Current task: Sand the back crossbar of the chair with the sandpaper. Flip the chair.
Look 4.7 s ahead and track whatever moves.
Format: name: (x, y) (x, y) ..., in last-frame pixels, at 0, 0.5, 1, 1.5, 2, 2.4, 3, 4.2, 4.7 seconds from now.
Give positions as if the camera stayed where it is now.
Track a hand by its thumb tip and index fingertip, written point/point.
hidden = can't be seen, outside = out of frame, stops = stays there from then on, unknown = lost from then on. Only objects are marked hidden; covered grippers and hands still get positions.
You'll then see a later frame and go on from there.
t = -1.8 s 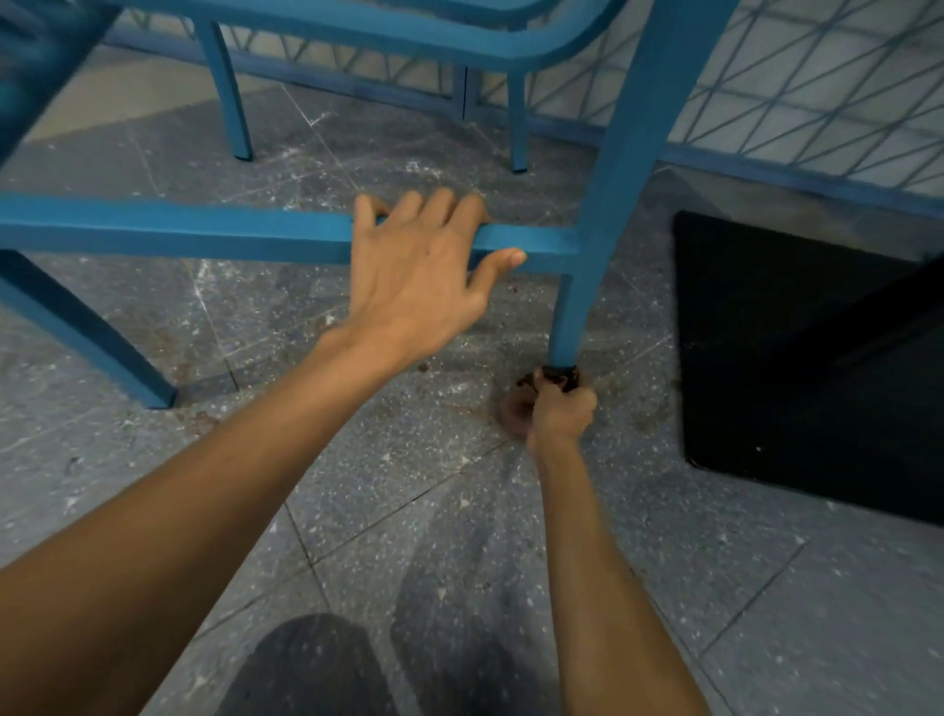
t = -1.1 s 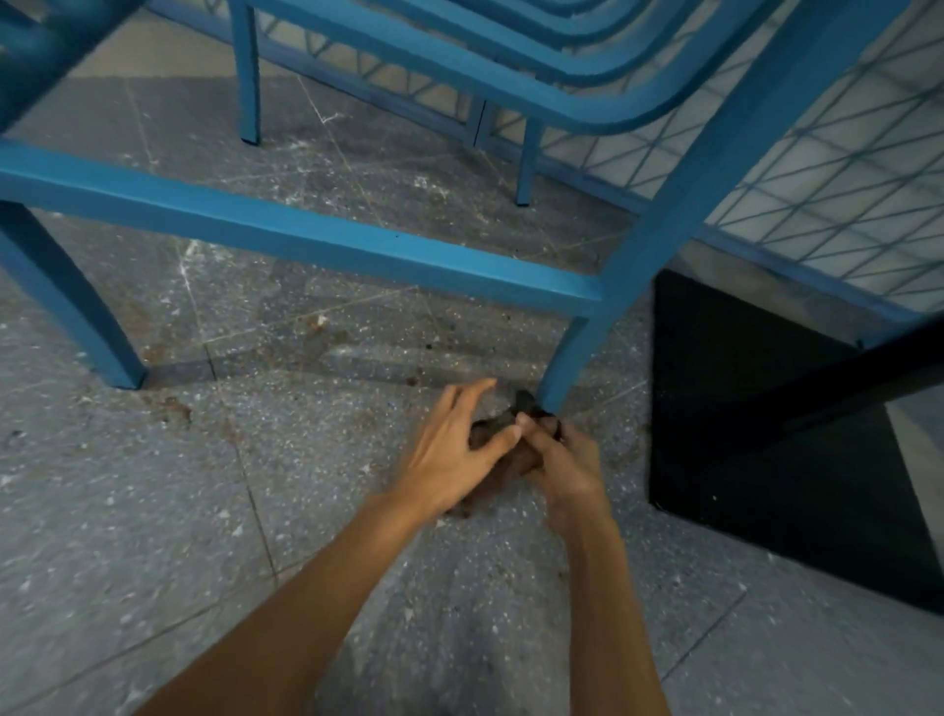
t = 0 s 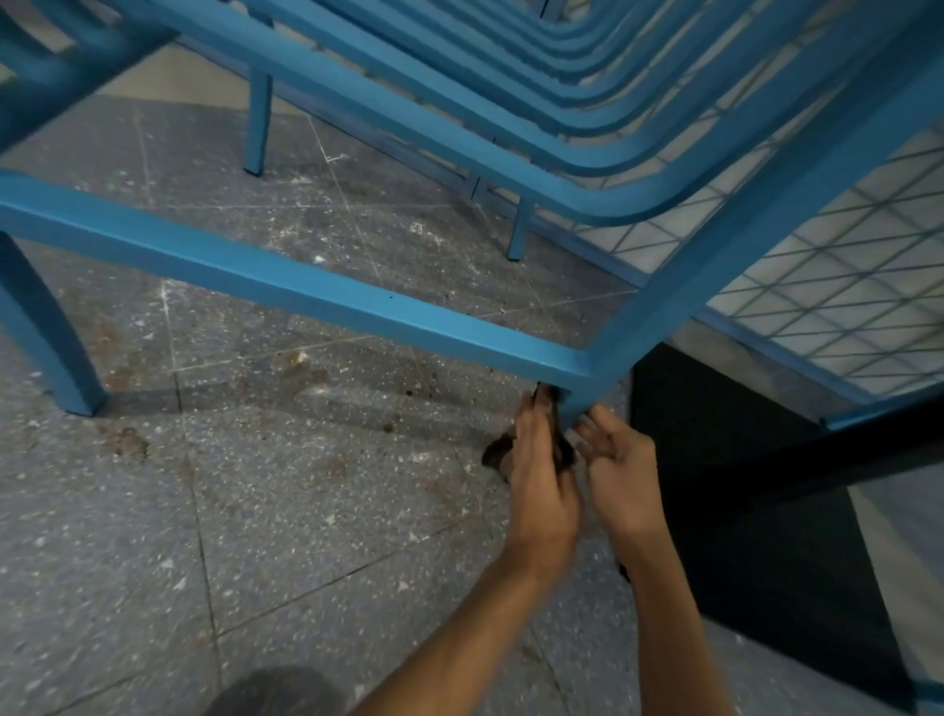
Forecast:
blue slatted metal chair: (472, 177) (472, 177) (472, 177) (472, 177) (506, 41) outside outside outside outside
crumpled brown and black sandpaper: (531, 443) (547, 455) (685, 407) (590, 409) (584, 429) (474, 388) (456, 78) (447, 126) (166, 23)
left hand: (563, 456)/(544, 385) (596, 438)/(571, 388) (629, 354)/(637, 369) (659, 289)/(646, 277) (717, 288)/(667, 222) (502, 241)/(441, 191) (379, 186)/(292, 154) (67, 163)/outside outside
right hand: (575, 451)/(558, 393) (579, 439)/(554, 419) (696, 389)/(762, 335) (609, 386)/(618, 361) (598, 364)/(586, 368) (496, 325)/(477, 325) outside outside outside

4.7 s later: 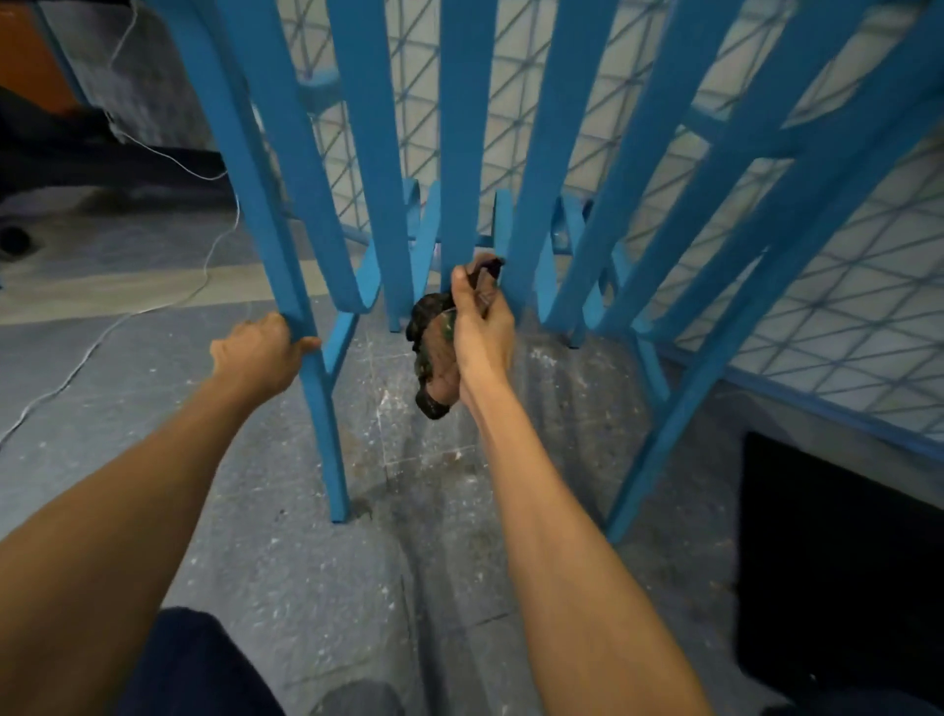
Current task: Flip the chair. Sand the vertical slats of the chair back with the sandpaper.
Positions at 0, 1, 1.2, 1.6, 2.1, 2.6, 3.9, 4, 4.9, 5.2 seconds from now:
blue slatted metal chair: (465, 214) (534, 267) (525, 282) (525, 282) (557, 296) (569, 298) (586, 306) (585, 304) (610, 329) (613, 323)
crumpled brown and black sandpaper: (443, 340) (683, 457) (685, 493) (603, 572) (661, 481) (654, 489) (646, 490) (617, 532) (590, 594) (638, 513)
left hand: (315, 337)/(278, 334) (592, 351)/(578, 302) (576, 390)/(565, 377) (641, 548)/(610, 520) (663, 502)/(661, 422) (654, 498)/(651, 417) (643, 507)/(655, 433) (624, 542)/(627, 465) (610, 607)/(588, 541) (676, 524)/(631, 469)
right hand: (458, 271)/(460, 273) (667, 402)/(684, 399) (669, 435)/(691, 421) (639, 514)/(620, 521) (682, 444)/(673, 425) stops

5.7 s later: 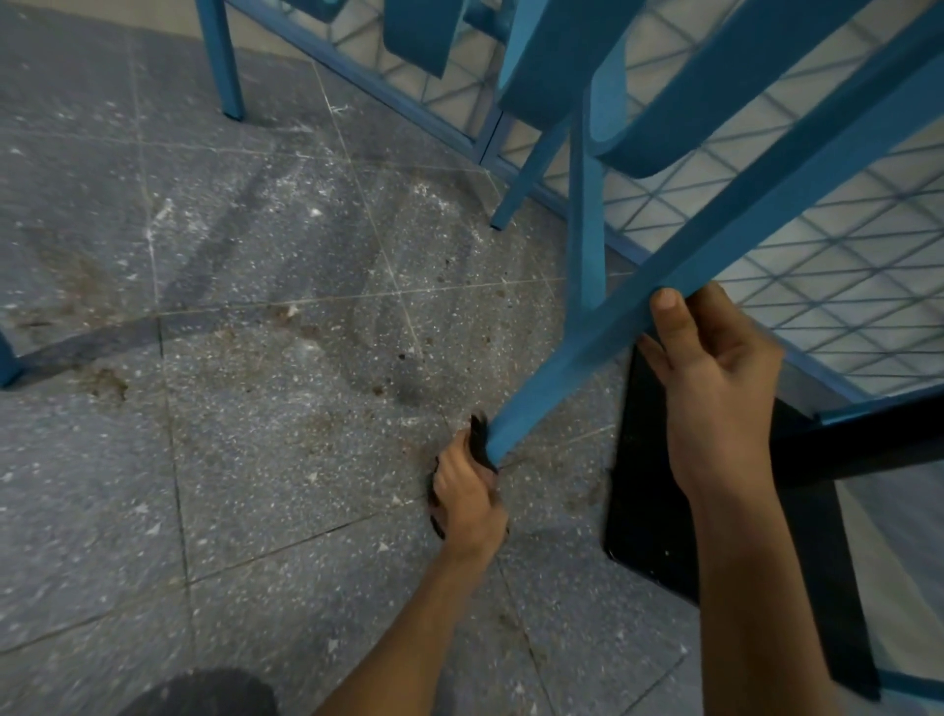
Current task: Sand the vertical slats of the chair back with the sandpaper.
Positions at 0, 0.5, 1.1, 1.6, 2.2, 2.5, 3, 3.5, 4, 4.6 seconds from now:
blue slatted metal chair: (575, 81) (570, 82) (608, 144) stops
crumpled brown and black sandpaper: (465, 475) (465, 478) (509, 547) (454, 481) (460, 475) (516, 427) (461, 471) (608, 323) (538, 407) (481, 470)
left hand: (488, 497)/(465, 436) (499, 492)/(465, 421) (554, 534)/(554, 505) (463, 430)/(503, 399) (461, 436)/(515, 411) (436, 404)/(476, 381) (421, 388)/(457, 377) (477, 346)/(496, 343) (464, 351)/(496, 342) (562, 299)/(564, 313)
right hand: (661, 293)/(650, 261) (665, 290)/(655, 257) (506, 484)/(507, 451) (478, 466)/(505, 468) (460, 480)/(515, 478) (515, 413)/(580, 412) (447, 458)/(501, 456) (593, 318)/(667, 291) (539, 414)/(597, 373) (487, 454)/(488, 448)

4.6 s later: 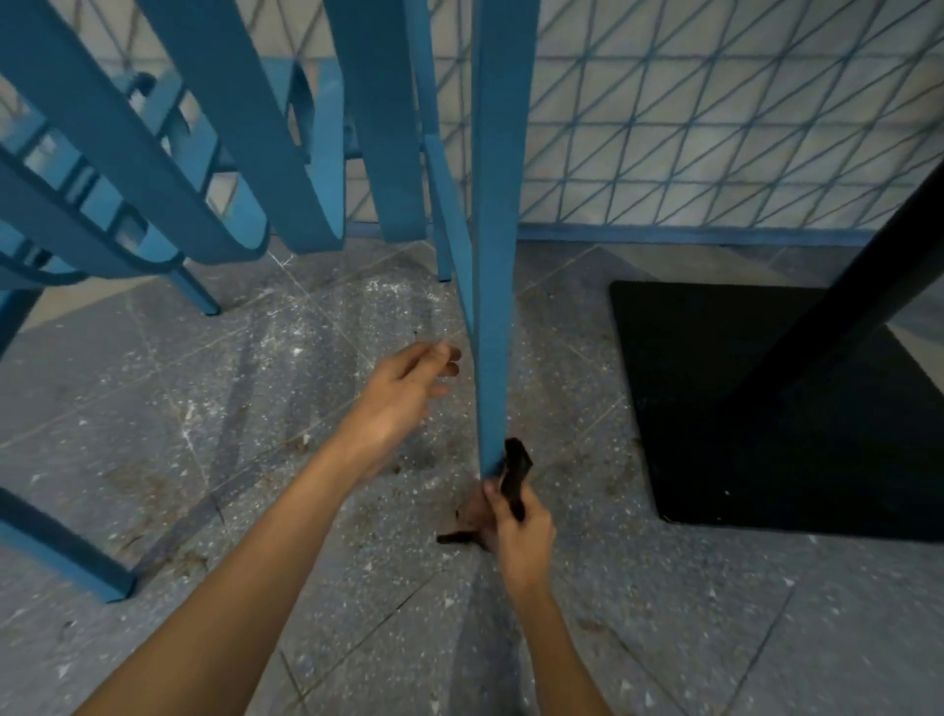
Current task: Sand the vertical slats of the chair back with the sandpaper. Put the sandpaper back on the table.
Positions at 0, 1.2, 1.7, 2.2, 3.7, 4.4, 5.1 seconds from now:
blue slatted metal chair: (295, 162) (295, 162) (295, 162) (167, 64) outside stops
crumpled brown and black sandpaper: (490, 499) (499, 336) (527, 334) (506, 286) (690, 260) hidden hidden
left hand: (444, 343)/(462, 348) (467, 331)/(519, 355) (404, 323)/(403, 314) (271, 166)/(309, 176) (415, 293)/(443, 300) unknown
right hand: (488, 484)/(488, 478) (492, 341)/(497, 306) (532, 324)/(522, 300) (514, 239)/(481, 246) (687, 190)/(679, 197) unknown

